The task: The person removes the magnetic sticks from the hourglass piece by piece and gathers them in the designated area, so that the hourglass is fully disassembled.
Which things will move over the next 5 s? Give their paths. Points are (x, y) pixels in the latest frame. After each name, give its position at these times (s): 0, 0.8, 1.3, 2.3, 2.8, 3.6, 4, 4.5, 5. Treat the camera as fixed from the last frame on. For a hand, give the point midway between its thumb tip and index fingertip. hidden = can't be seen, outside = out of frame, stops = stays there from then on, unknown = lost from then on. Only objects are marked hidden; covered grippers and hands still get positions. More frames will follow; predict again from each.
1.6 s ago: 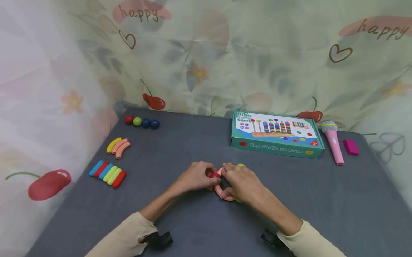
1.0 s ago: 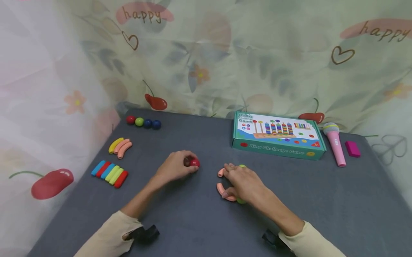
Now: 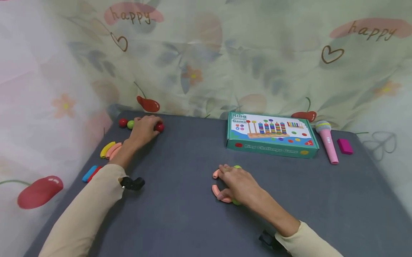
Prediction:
curved pink magnetic stick: (216, 173) (216, 173) (223, 171) (206, 163) (140, 148) (123, 151) (122, 153) stops
green magnetic ball: (238, 168) (236, 169) (235, 170) (235, 171) (234, 171) (234, 170) (229, 172) (220, 173) (220, 175)
curved pink magnetic stick: hidden hidden (244, 183) (244, 185) (244, 186) (243, 185) (242, 183) (232, 179) (232, 179)
left hand: (162, 126) (190, 140) (223, 173) (208, 164) (143, 151) (122, 150) (152, 156) (225, 172) (222, 175)
right hand: (217, 182) (217, 183) (233, 170) (232, 172) (232, 171) (231, 171) (226, 170) (232, 180) (232, 182)

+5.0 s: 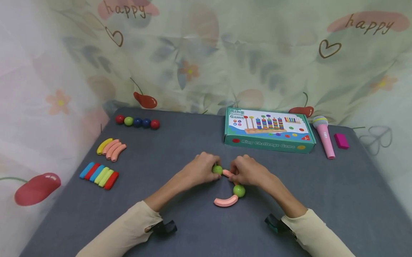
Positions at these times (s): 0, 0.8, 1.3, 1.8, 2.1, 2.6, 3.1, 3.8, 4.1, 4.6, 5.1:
green magnetic ball: (218, 171) (182, 136) (165, 123) stops
curved pink magnetic stick: (230, 175) (228, 175) (229, 175) (229, 176) (229, 176) (229, 178) (223, 177) (182, 157) (145, 150) (129, 150) (126, 151)
green magnetic ball: (239, 191) (239, 191) (239, 191) (239, 191) (239, 191) (239, 191) (236, 185) stops
left hand: (220, 170) (186, 138) (168, 123) (167, 124) (178, 130) (222, 175) (216, 177) (179, 160) (142, 155) (127, 154) (124, 154)
right hand: (230, 178) (230, 179) (229, 179) (230, 179) (229, 179) (225, 171) (234, 183) stops

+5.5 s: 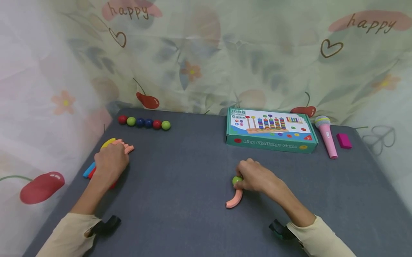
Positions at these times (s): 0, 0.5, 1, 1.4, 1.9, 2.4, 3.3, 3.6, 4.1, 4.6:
curved pink magnetic stick: (236, 200) (236, 200) (232, 195) (229, 192) (223, 186) (219, 175) (218, 172) (218, 170) (157, 151) (128, 152)
green magnetic ball: (237, 182) (237, 181) (237, 180) (237, 181) (236, 184) (217, 195) (218, 192) (220, 195) (219, 189) (186, 130)
left hand: (126, 156) (201, 185) (228, 198) (223, 193) (217, 182) (217, 187) (212, 186) (210, 184) (157, 164) (130, 165)
right hand: (237, 184) (237, 184) (238, 183) (238, 183) (233, 184) (223, 192) (216, 194) (220, 196) (217, 187) (186, 130)

